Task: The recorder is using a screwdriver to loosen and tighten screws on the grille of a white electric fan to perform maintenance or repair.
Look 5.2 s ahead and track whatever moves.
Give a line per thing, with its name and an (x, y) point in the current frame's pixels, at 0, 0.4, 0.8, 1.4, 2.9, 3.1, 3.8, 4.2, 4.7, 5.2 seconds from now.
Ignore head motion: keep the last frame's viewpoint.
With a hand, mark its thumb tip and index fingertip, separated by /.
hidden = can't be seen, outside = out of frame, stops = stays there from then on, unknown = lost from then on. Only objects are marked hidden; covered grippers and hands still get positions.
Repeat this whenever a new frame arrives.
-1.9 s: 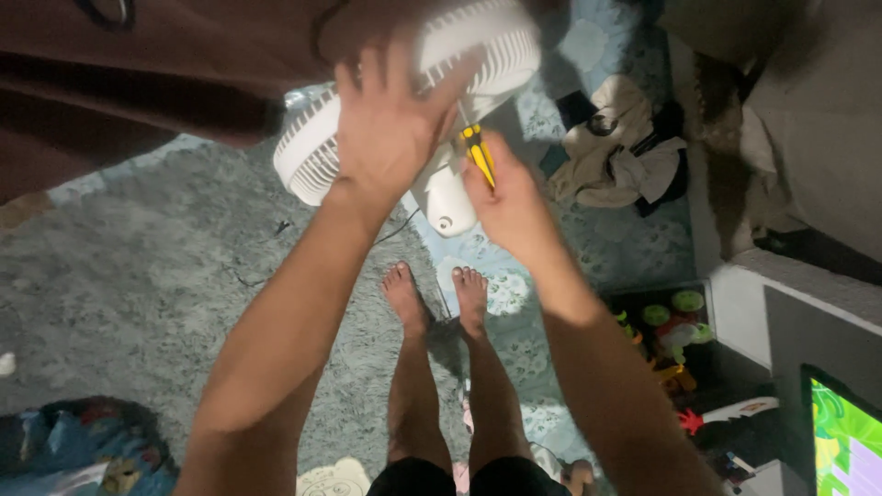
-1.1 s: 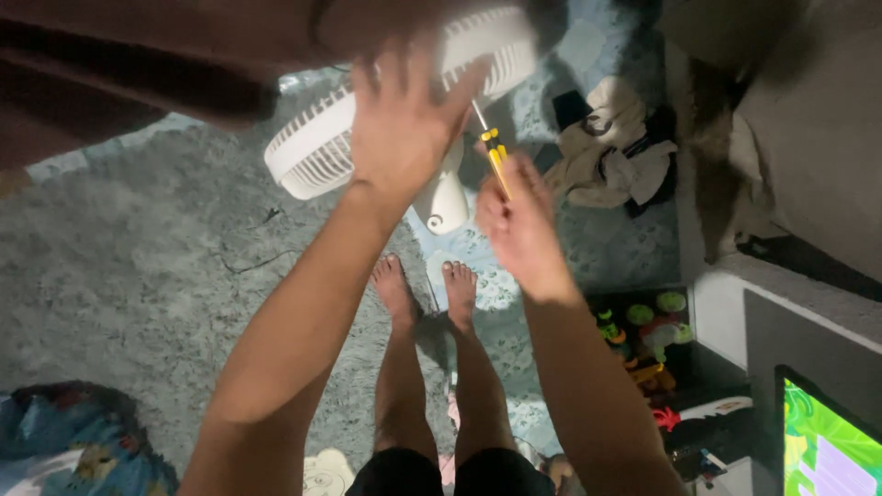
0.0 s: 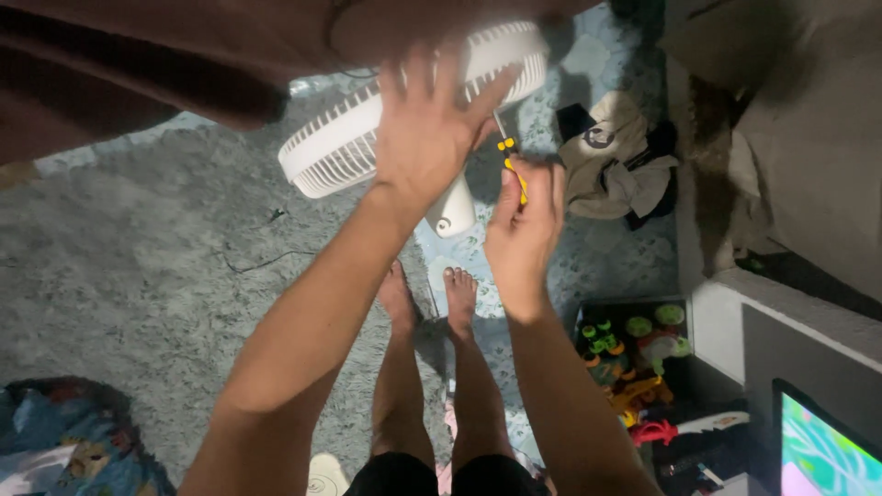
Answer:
white electric fan: (420, 117) (418, 117) (426, 116) (424, 117) (425, 113) (423, 115) (418, 116) (434, 121) (446, 126) (465, 129)
yellow and black screwdriver: (510, 156) (506, 161) (511, 160) (512, 151) (505, 145) (505, 154) (505, 151) (506, 151) (513, 154) (529, 153)
left hand: (489, 126)/(518, 61) (491, 123)/(511, 67) (488, 118)/(504, 70) (487, 109)/(503, 55) (483, 104)/(502, 55) (482, 104)/(500, 56) (474, 96)/(493, 50) (471, 103)/(493, 42) (469, 88)/(492, 76) (489, 95)/(513, 84)
right hand: (514, 169)/(520, 159) (502, 172)/(511, 148) (543, 174)/(505, 182) (518, 170)/(513, 165) (519, 162)/(513, 170) (498, 174)/(518, 159) (541, 162)/(509, 155) (522, 158)/(522, 136) (540, 161)/(538, 140) (553, 170)/(559, 145)

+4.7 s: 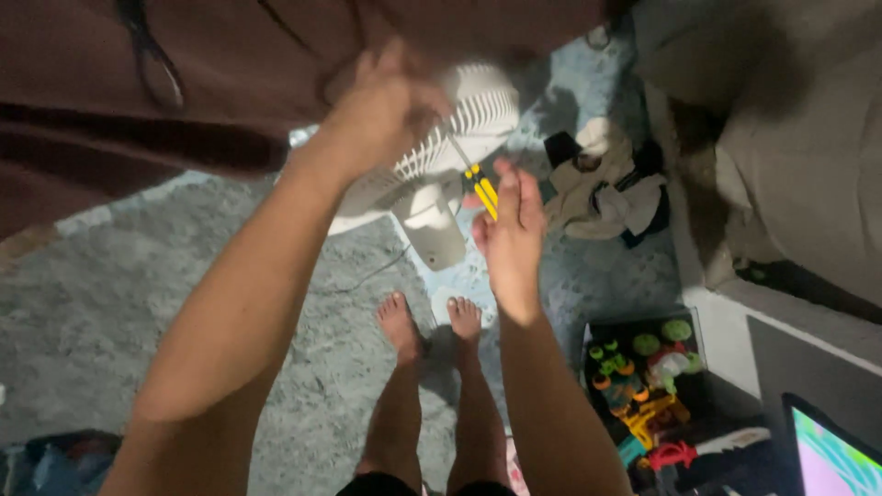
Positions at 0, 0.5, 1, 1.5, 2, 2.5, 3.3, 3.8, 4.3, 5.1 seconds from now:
white electric fan: (411, 160) (428, 161) (443, 157) (416, 158) (422, 142) (408, 135) (413, 162) (398, 165) (369, 154) (378, 143)
yellow and black screwdriver: (477, 179) (492, 177) (515, 183) (534, 151) (490, 141) (471, 126) (482, 105) (485, 117) (435, 135) (449, 190)
left hand: (428, 124)/(447, 112) (446, 129)/(466, 117) (454, 134)/(456, 140) (436, 143)/(452, 120) (403, 93)/(383, 97) (386, 106)/(384, 95) (416, 126)/(403, 99) (408, 169)/(383, 93) (357, 113)/(352, 92) (358, 163)/(326, 102)
right hand: (502, 183)/(499, 164) (514, 190)/(519, 166) (523, 200)/(522, 185) (540, 158)/(538, 128) (463, 128)/(466, 152) (443, 118)/(455, 140) (459, 115)/(465, 113) (463, 125)/(464, 114) (408, 142)/(416, 132) (431, 182)/(429, 186)

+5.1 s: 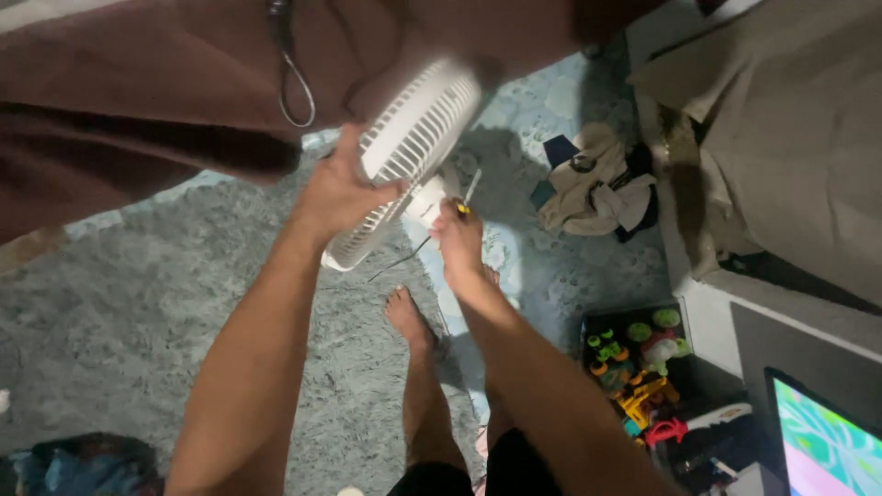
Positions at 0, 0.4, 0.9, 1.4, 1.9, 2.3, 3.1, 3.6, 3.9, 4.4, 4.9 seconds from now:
white electric fan: (409, 165) (433, 185) (433, 191) (423, 198) (419, 199) (419, 196) (417, 189) (417, 191) (413, 188) (406, 189) (402, 189)
yellow and black screwdriver: (464, 207) (498, 183) (469, 203) (443, 200) (438, 215) (437, 217) (486, 216) (465, 219) (463, 213) (437, 210) (433, 208)
left hand: (405, 187)/(373, 130) (446, 212)/(392, 174) (406, 207)/(391, 181) (388, 206)/(397, 181) (385, 219)/(394, 188) (412, 238)/(381, 182) (407, 226)/(398, 186) (408, 232)/(396, 191) (402, 230)/(392, 190) (398, 231)/(389, 190) (391, 232)/(385, 191)
right hand: (449, 200)/(445, 202) (480, 179)/(480, 177) (450, 204)/(447, 187) (459, 199)/(442, 183) (460, 204)/(452, 194) (467, 205)/(448, 193) (471, 220)/(466, 209) (468, 221)/(455, 215) (462, 221)/(451, 216) (456, 219)/(449, 208) (460, 219)/(441, 205)

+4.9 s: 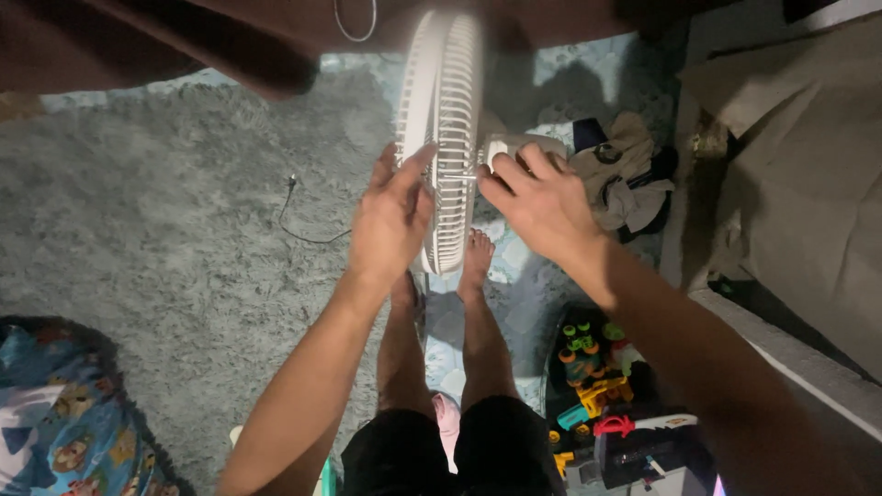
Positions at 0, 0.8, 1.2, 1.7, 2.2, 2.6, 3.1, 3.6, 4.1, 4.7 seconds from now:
white electric fan: (448, 146) (444, 147) (448, 153) (444, 153) (445, 171) (459, 163) (445, 169) (441, 153) stops
yellow and black screwdriver: (474, 176) (471, 165) (475, 199) (478, 204) (506, 266) (543, 350) (508, 148) (507, 169) (493, 173) (478, 184)
left hand: (423, 190)/(429, 144) (422, 195)/(423, 152) (428, 194)/(423, 172) (403, 203)/(409, 176) (430, 214)/(435, 166) (423, 140)/(399, 85) (431, 117)/(417, 61) (429, 181)/(417, 76) (428, 186)/(418, 102) (418, 197)/(400, 116)
right hand: (500, 196)/(483, 175) (500, 194)/(476, 170) (453, 191)/(456, 179) (458, 196)/(466, 192) outside/(388, 405) (551, 289)/(538, 219) (499, 162)/(502, 120) (499, 181)/(492, 161) (487, 185)/(478, 164) (488, 197)/(490, 167)

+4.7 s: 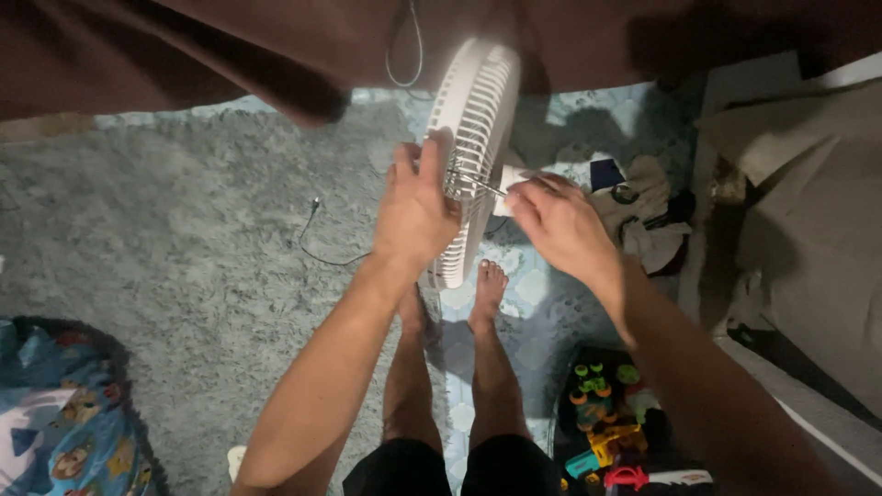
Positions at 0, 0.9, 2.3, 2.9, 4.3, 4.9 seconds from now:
yellow and black screwdriver: (502, 194) (478, 186) (503, 179) (504, 188) (497, 196) (487, 194)
left hand: (445, 203)/(435, 128) (426, 208)/(409, 136) (441, 204)/(429, 129) (442, 197)/(434, 128) (435, 203)/(414, 149) (435, 205)/(414, 147)
right hand: (510, 207)/(513, 180) (496, 213)/(477, 187) (493, 199)/(492, 160) (495, 203)/(484, 176) (503, 203)/(498, 186) (491, 207)/(492, 185)

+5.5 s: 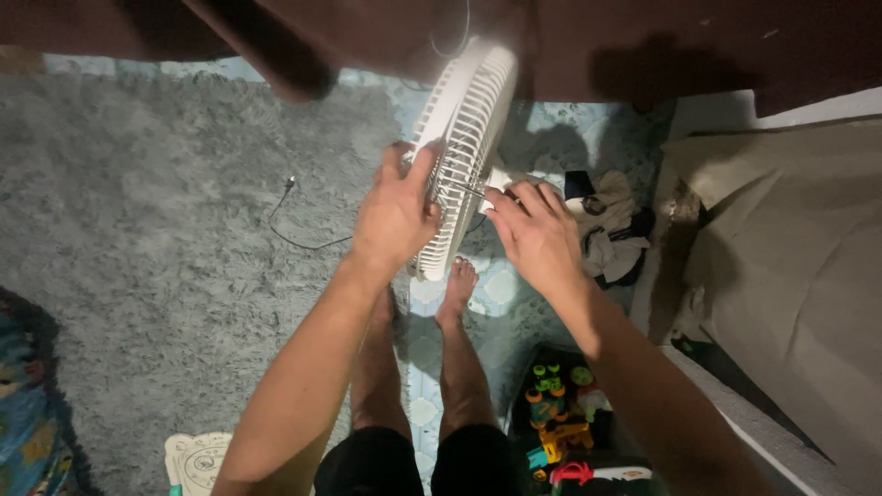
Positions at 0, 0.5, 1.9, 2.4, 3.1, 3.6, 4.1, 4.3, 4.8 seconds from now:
yellow and black screwdriver: (482, 194) (485, 194) (503, 204) (529, 133) (517, 211) (524, 201) (518, 197) (523, 207) (505, 201)
left hand: (432, 209)/(435, 143) (432, 206)/(442, 143) (433, 208)/(444, 149) (481, 84)/(441, 60) (450, 179)/(437, 136) (448, 199)/(461, 127) (446, 205)/(462, 126) (445, 208)/(464, 129) (446, 208)/(451, 132)
right hand: (490, 216)/(488, 192) (495, 211)/(492, 190) (488, 210)/(489, 198) (496, 123)/(500, 131) (508, 219)/(503, 202) (517, 210)/(510, 191) (522, 203)/(508, 191) (525, 200)/(507, 195) (510, 214)/(506, 194)

